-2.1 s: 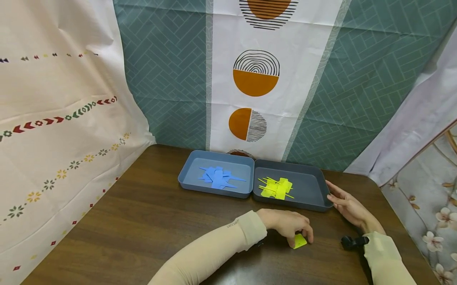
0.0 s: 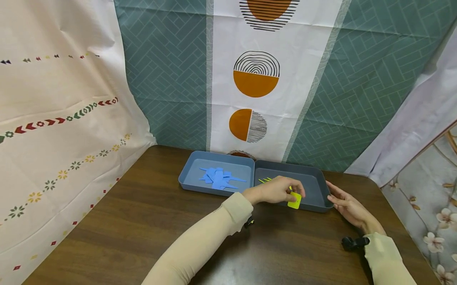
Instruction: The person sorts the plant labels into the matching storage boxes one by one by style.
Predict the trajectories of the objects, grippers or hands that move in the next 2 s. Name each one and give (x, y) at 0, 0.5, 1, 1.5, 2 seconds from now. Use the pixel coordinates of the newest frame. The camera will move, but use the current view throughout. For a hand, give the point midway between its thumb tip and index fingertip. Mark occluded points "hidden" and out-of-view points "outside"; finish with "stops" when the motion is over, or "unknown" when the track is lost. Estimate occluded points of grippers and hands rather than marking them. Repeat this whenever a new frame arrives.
yellow plant label: (294, 200) (290, 181) (289, 176) (287, 176) (286, 185)
left hand: (298, 200) (295, 179) (294, 172) (292, 172) (282, 170)

